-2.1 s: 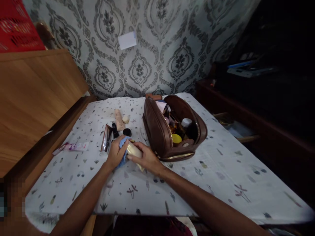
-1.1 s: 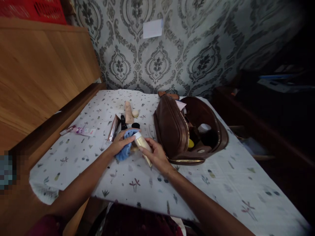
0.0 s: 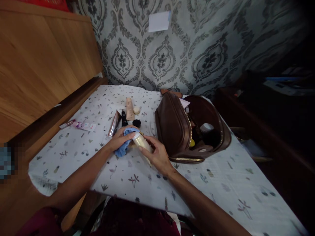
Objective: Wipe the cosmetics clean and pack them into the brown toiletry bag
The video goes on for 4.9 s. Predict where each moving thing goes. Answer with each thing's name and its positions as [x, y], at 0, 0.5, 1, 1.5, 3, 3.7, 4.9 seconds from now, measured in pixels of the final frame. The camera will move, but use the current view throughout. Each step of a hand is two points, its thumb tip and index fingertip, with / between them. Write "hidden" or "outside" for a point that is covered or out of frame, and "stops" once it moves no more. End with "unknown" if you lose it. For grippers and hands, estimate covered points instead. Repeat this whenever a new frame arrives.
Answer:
blue cleaning cloth: [124, 144] [124, 144] [141, 132] [129, 151] [119, 150] hidden [136, 145]
cream tube with white cap: [143, 146] [142, 150] [139, 149] [137, 156] [138, 141] [142, 141] [143, 148]
left hand: [137, 133]/[139, 132] [135, 131]/[139, 132] [144, 148]/[147, 126] [137, 133]/[137, 141] [136, 137]/[128, 142] [140, 148]/[142, 135] [133, 155]/[143, 137]
right hand: [139, 147]/[140, 137] [142, 143]/[136, 138] [143, 141]/[139, 135] [137, 148]/[134, 142] [147, 137]/[147, 135] [146, 139]/[150, 137] [209, 155]/[207, 152]

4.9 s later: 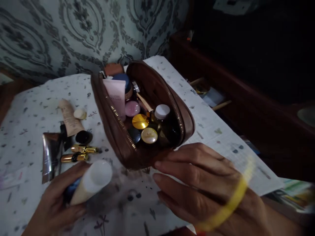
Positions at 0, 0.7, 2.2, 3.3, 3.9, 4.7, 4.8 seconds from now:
blue cleaning cloth: [72, 191] outside hidden hidden hidden [55, 182] [56, 180]
cream tube with white cap: [90, 183] [118, 210] [153, 146] [139, 146] [144, 146] stops
metallic rose-silver tube: [51, 156] [51, 156] [51, 156] [51, 156] [51, 156] [43, 149] [42, 148]
left hand: [77, 205]/[78, 171] outside/[107, 210] [131, 182]/[146, 167] [133, 182]/[152, 170] [124, 192]/[131, 175] [49, 154]/[53, 147] [50, 157]/[54, 150]
right hand: [159, 184]/[151, 187] outside unknown

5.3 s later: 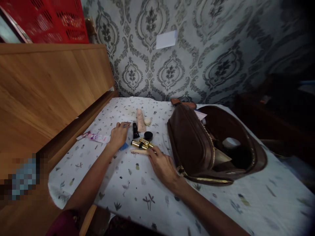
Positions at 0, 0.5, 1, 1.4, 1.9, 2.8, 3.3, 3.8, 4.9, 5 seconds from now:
blue cleaning cloth: [124, 146] [127, 144] [127, 151] [131, 156] [128, 156] [123, 155] stops
black cosmetic tube: [135, 130] [136, 127] [148, 143] [150, 150] [147, 152] [144, 150] [144, 151] [144, 153] stops
metallic rose-silver tube: [127, 125] [119, 134] [123, 131] stops
left hand: [125, 131]/[129, 128] [136, 133]/[135, 126] [140, 149]/[143, 141] [144, 156]/[145, 148] [142, 158]/[142, 151] [137, 156]/[138, 150] [136, 156]/[138, 149] [137, 158]/[139, 152] stops
right hand: [152, 155]/[148, 153] [152, 156]/[145, 153] [160, 144]/[156, 146] [163, 143]/[159, 149] [159, 147]/[153, 148] [158, 147]/[158, 145] [158, 149]/[156, 144] [163, 146]/[158, 158] [156, 150]/[157, 155] [159, 147]/[156, 156]

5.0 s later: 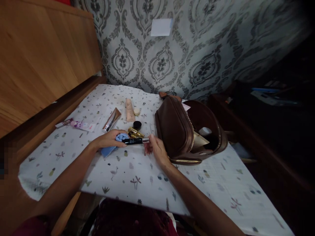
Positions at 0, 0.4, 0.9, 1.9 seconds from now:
blue cleaning cloth: [113, 144] [113, 144] [113, 144] [136, 138]
black cosmetic tube: [134, 141] [134, 141] [134, 141] [141, 142]
left hand: [127, 146]/[129, 141] [127, 146]/[129, 141] [127, 146]/[129, 141] [139, 138]/[136, 139]
right hand: [150, 134]/[145, 143] [147, 136]/[146, 146] [144, 138]/[146, 144] [145, 139]/[146, 148]

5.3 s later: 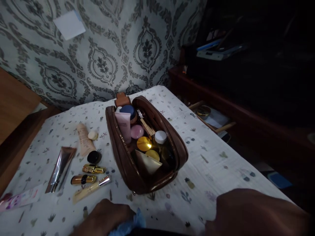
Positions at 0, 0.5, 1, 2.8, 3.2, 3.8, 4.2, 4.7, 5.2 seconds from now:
blue cleaning cloth: hidden [128, 199] [131, 196] [116, 197] [109, 177] [52, 193] [54, 184] [44, 187] [68, 179]
black cosmetic tube: hidden [158, 124] [132, 130] [127, 129] stops
metallic rose-silver tube: [61, 169] [61, 169] [61, 169] [61, 169] [61, 169] [61, 169] [58, 165] [50, 169] [53, 170]

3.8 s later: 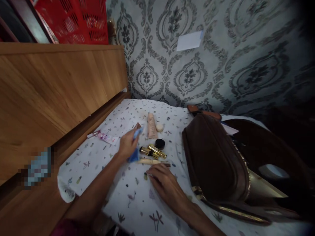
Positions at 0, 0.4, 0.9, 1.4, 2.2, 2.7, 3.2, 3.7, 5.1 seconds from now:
blue cleaning cloth: [134, 148] [127, 143] [127, 141] [147, 147] [158, 162] [155, 155] [153, 155] [153, 154] [151, 152]
metallic rose-silver tube: [137, 128] [134, 133] [131, 132] stops
slim beige concealer with silver cap: [154, 163] [154, 163] [154, 163] [154, 163] [169, 164] [169, 157] [165, 158] [164, 158] [161, 158]
left hand: [138, 134]/[140, 134] [132, 136]/[129, 129] [127, 129]/[128, 129] [152, 149]/[148, 150] [162, 166]/[163, 159] [159, 160]/[155, 155] [157, 159]/[154, 155] [156, 158]/[153, 154] [152, 153]/[151, 152]
right hand: [151, 175]/[146, 178] [153, 175]/[145, 172] [153, 174]/[148, 174] [162, 167]/[156, 160] [169, 163]/[169, 163] [179, 157]/[178, 166] [176, 158]/[173, 155] [177, 156]/[173, 160] [170, 158]/[171, 163]

